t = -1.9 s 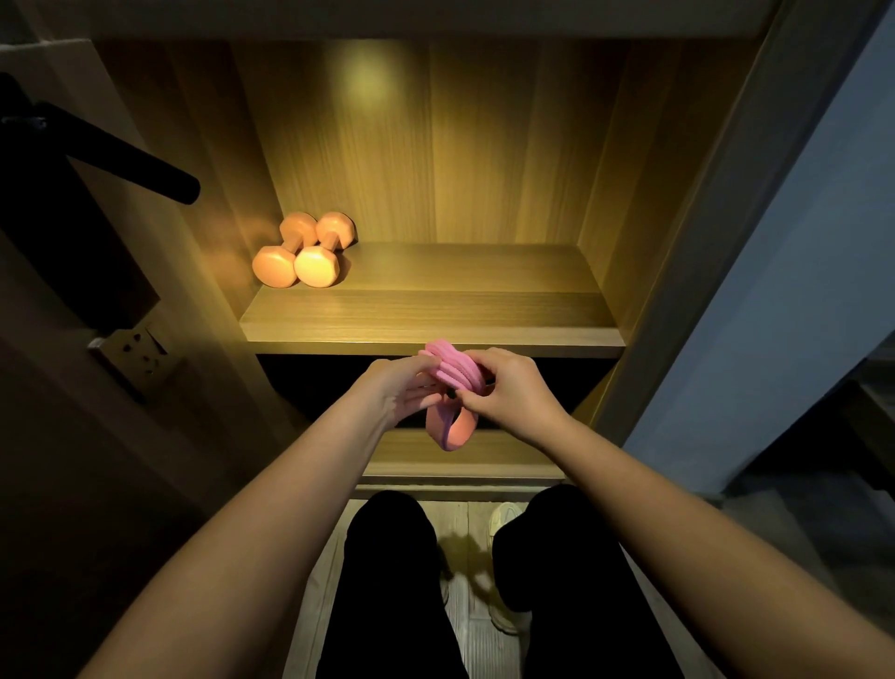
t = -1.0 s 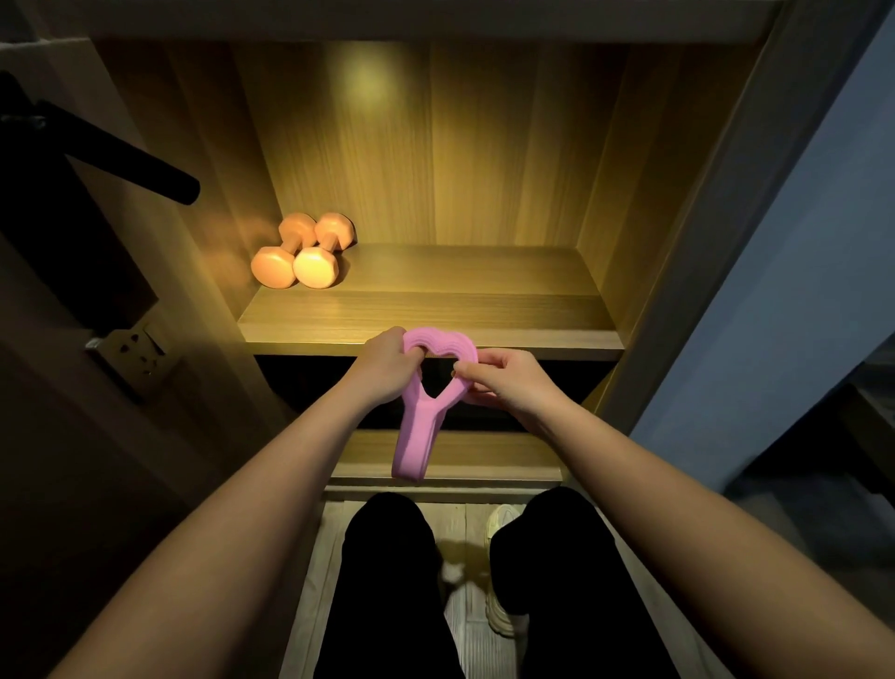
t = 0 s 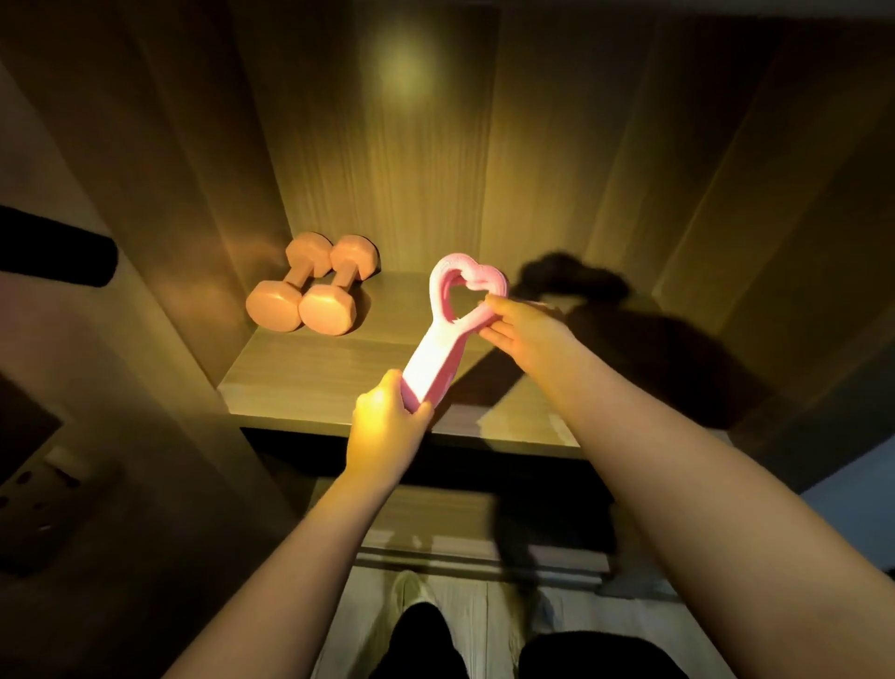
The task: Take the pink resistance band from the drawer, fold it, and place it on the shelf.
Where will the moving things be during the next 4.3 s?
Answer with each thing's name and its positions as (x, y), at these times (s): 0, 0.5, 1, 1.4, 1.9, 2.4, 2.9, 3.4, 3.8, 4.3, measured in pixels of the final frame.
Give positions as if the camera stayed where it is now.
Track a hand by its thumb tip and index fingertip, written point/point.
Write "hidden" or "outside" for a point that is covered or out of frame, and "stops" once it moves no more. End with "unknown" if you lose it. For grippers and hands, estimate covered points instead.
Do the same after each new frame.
pink resistance band with heart-shaped handles: (447, 330) (400, 303) (391, 295) stops
left hand: (425, 398)/(408, 404) (383, 348)/(369, 329) (388, 327)/(365, 313) (384, 335)/(365, 322) (380, 334)/(363, 304) (369, 346)/(365, 331) (374, 327)/(368, 325) stops
right hand: (480, 302)/(482, 303) (423, 285)/(432, 283) (414, 284)/(420, 283) (408, 286)/(411, 284) (419, 279)/(433, 277) (417, 284)/(421, 278) (416, 281)/(424, 277) (421, 264)/(423, 261) (424, 270)/(429, 271) (421, 282)/(414, 288)

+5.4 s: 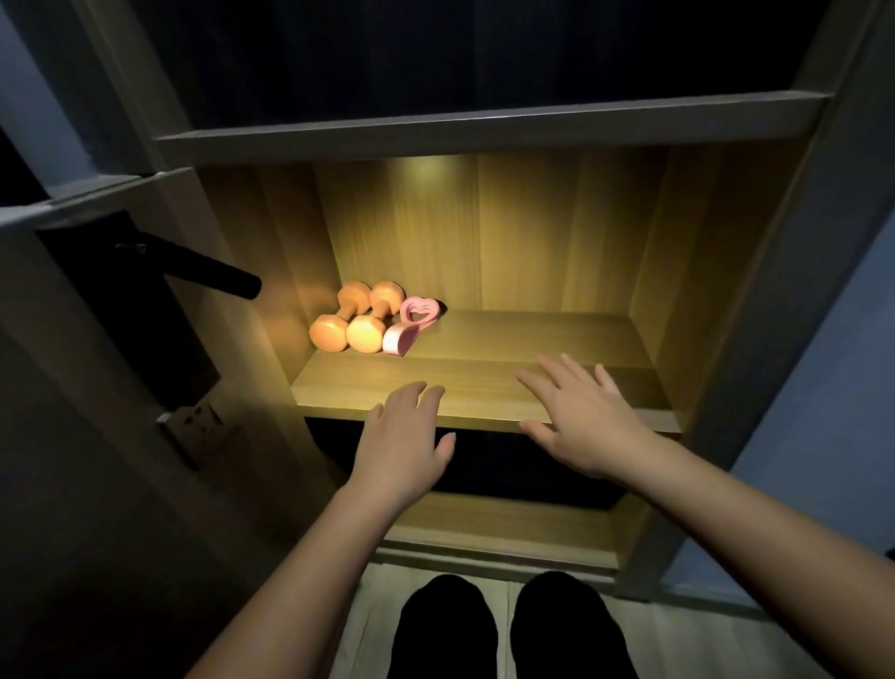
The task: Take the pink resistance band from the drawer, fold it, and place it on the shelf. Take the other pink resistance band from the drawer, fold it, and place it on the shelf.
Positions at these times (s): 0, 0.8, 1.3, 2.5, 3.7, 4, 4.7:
left hand: (455, 426)/(442, 377) (547, 302)/(538, 277) (806, 343)/(769, 324) outside outside outside outside
right hand: (517, 418)/(513, 363) (582, 321)/(592, 292) (871, 369)/(874, 345) outside outside outside outside

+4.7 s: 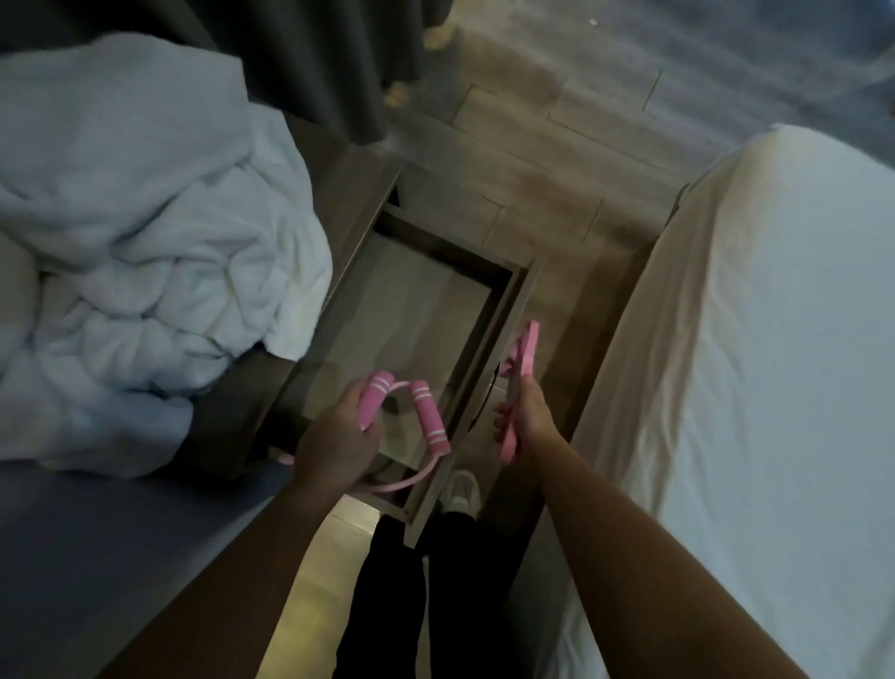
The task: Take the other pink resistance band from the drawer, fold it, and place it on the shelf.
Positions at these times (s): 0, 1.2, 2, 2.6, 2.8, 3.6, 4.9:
pink flat loop resistance band bundle: (520, 388) (385, 324) (375, 315) (415, 409) (394, 487) outside outside
pink figure-eight tube band with foam grips: (385, 431) (293, 443) (287, 441) (288, 568) (245, 676) outside outside
wooden nightstand drawer: (406, 357) (363, 314) (367, 287) (353, 286) (353, 286) (353, 286) hidden
left hand: (377, 417)/(374, 390) (277, 435)/(264, 421) (270, 438)/(256, 420) (263, 570)/(243, 541) (213, 672)/(184, 621) outside outside
right hand: (523, 370)/(501, 388) (382, 309)/(370, 340) (372, 301)/(366, 331) (404, 407)/(399, 353) (358, 474)/(341, 449) outside outside

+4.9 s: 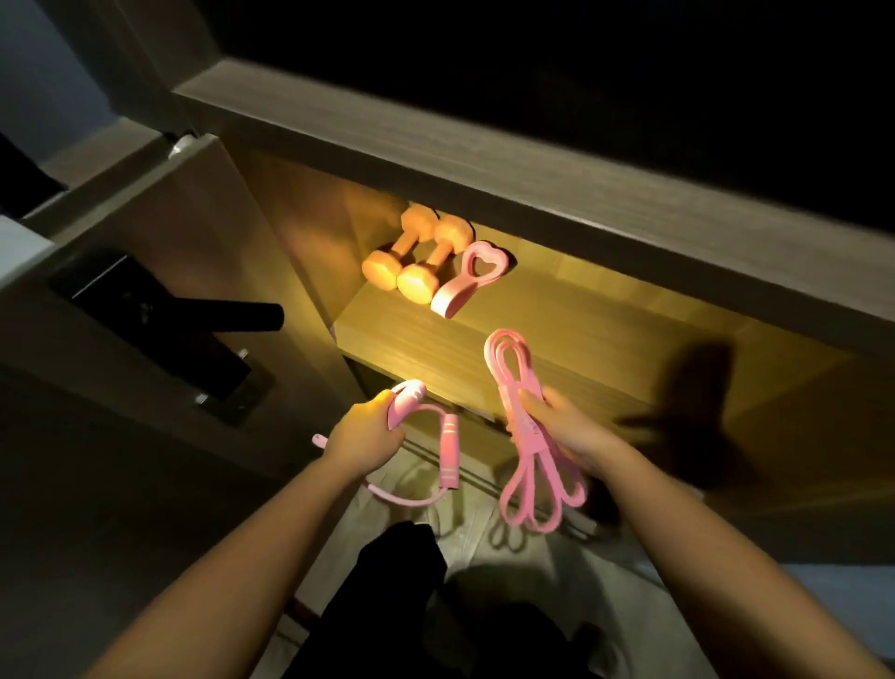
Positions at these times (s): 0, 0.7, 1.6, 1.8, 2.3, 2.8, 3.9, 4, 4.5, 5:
pink flat loop resistance band bundle: (527, 424) (467, 447) (504, 374) (505, 375) (524, 376) (435, 349) (388, 326) stops
pink figure-eight tube band with foam grips: (406, 440) (359, 463) (381, 423) (382, 424) (380, 422) (367, 410) stops
left hand: (397, 425)/(398, 406) (350, 450)/(354, 421) (375, 411)/(375, 394) (374, 408)/(374, 394) (376, 408)/(377, 389) (359, 400)/(364, 378) (361, 392)/(363, 381) stops
right hand: (517, 395)/(509, 404) (444, 453)/(464, 411) (493, 389)/(493, 373) (480, 375)/(503, 346) (529, 396)/(547, 369) (445, 367)/(445, 329) (388, 336)/(395, 324) (388, 334)/(393, 322) (389, 337)/(396, 325) (378, 334)/(396, 324)

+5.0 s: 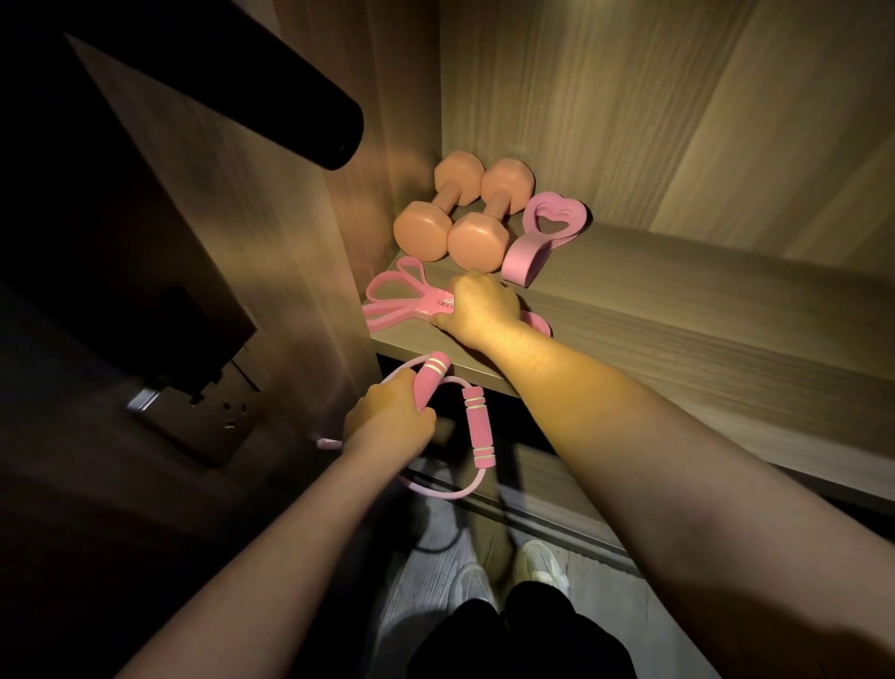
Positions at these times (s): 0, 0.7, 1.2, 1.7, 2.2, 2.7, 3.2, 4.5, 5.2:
pink flat loop resistance band bundle: (446, 304) (463, 319) stops
pink figure-eight tube band with foam grips: (432, 424) (430, 436) (547, 527) (654, 566) (633, 566) outside outside (790, 653) (525, 348)
left hand: (419, 403)/(412, 386) (423, 418)/(418, 395) (442, 438)/(444, 446) (366, 485)/(372, 510) (347, 483)/(364, 518) (621, 631)/(602, 594) (646, 671)/(642, 637) (631, 645)/(663, 623) (470, 320)/(459, 304)
right hand: (432, 314)/(454, 300) (506, 371)/(515, 346) (684, 488)/(686, 505) outside outside (710, 623)/(695, 633) outside/(662, 628) outside/(860, 608) (581, 369)/(573, 361)

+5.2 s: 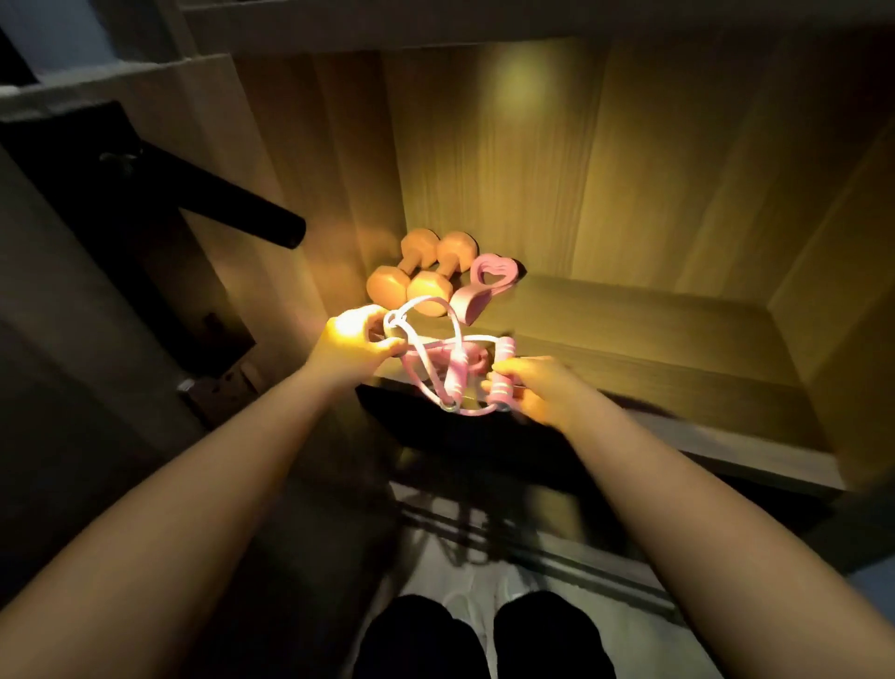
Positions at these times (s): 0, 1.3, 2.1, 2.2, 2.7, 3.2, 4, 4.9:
pink figure-eight tube band with foam grips: (447, 358) (404, 322) (396, 321) (395, 318) (389, 318) stops
left hand: (404, 339)/(397, 329) (355, 299)/(361, 291) (396, 334)/(393, 329) (390, 335)/(392, 328) (388, 332)/(384, 326) (384, 336)/(388, 321) (432, 364)/(417, 313) (578, 271)/(522, 222)
right hand: (491, 373)/(487, 368) (427, 331)/(437, 330) (432, 333)/(439, 332) (431, 331)/(437, 331) (417, 333)/(426, 329) (420, 333)/(431, 324) (501, 382)/(512, 327) (621, 267)/(646, 200)

